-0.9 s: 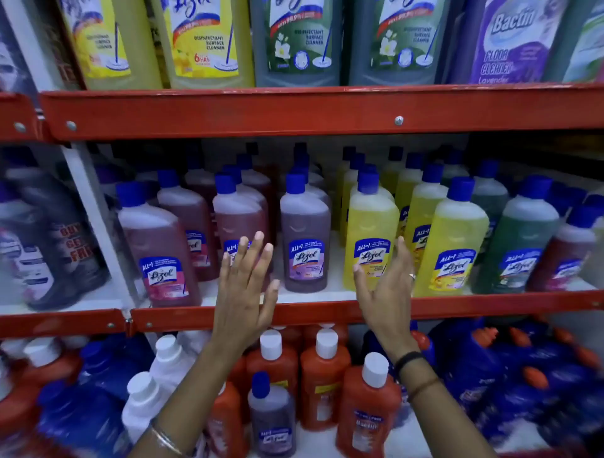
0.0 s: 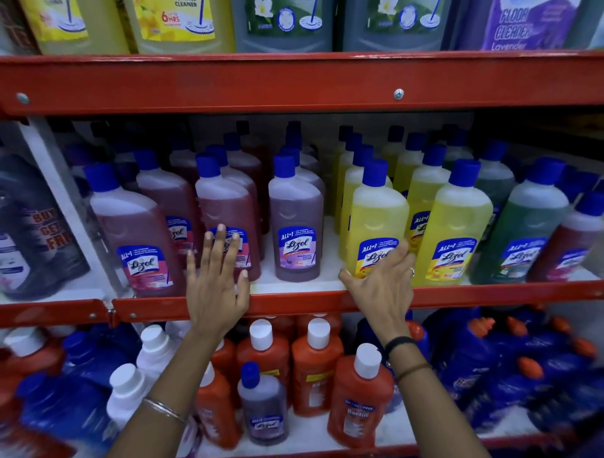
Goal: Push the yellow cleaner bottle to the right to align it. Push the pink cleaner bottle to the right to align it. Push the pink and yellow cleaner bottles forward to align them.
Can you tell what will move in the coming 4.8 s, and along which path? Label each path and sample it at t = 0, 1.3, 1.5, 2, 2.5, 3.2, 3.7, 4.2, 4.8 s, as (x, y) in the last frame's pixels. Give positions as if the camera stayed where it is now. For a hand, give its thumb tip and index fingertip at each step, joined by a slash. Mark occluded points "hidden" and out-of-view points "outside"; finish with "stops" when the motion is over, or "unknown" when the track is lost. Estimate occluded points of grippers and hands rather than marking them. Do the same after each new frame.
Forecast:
pink Lizol cleaner bottle: (229, 222) (229, 222) (229, 222) (233, 224) (239, 226) (227, 236) (222, 237) stops
left hand: (242, 272)/(233, 230) (222, 281)/(209, 242) (227, 277)/(216, 238) (212, 311)/(192, 273) (212, 318)/(189, 275) (210, 302)/(186, 260) (217, 296)/(196, 258) (291, 291)/(274, 250) (297, 291)/(292, 265)
right hand: (343, 272)/(405, 239) (265, 269)/(326, 240) (271, 269)/(333, 242) (205, 264)/(249, 227) (202, 265)/(261, 227) (223, 269)/(245, 255) (235, 272)/(249, 254) (331, 264)/(320, 248) (377, 281)/(366, 259)

